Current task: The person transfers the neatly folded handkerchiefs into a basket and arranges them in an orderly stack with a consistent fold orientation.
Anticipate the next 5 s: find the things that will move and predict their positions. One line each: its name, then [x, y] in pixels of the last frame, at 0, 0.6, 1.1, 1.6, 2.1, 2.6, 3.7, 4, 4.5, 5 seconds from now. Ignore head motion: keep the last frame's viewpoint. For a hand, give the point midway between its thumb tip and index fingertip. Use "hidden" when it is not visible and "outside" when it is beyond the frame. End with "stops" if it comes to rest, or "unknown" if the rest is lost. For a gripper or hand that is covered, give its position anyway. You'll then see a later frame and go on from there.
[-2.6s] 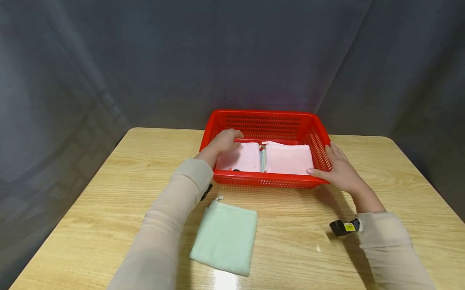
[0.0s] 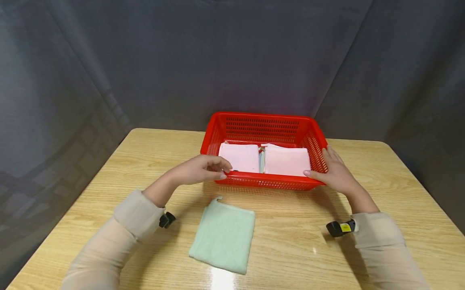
left hand: [230, 175] [225, 197] [220, 205] [213, 210] [218, 209] [218, 211] [218, 210] [219, 210] stops

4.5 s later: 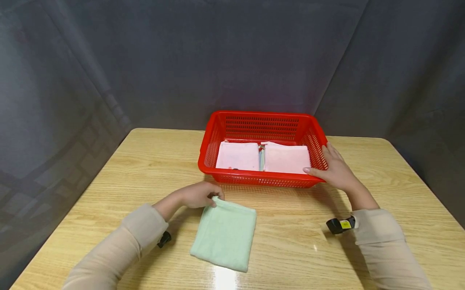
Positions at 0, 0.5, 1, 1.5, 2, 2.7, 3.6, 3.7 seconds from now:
folded light green handkerchief: [225, 234] [226, 233] [228, 230] [231, 225] [234, 215] [239, 207] [243, 197] [243, 196]
left hand: [220, 207] [219, 205] [221, 202] [223, 198] [224, 193] [225, 183] [225, 171] [225, 170]

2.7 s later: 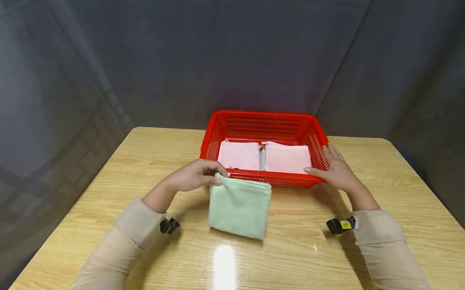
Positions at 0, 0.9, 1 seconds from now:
folded light green handkerchief: [240, 207] [243, 197] [243, 196]
left hand: [225, 183] [226, 171] [226, 170]

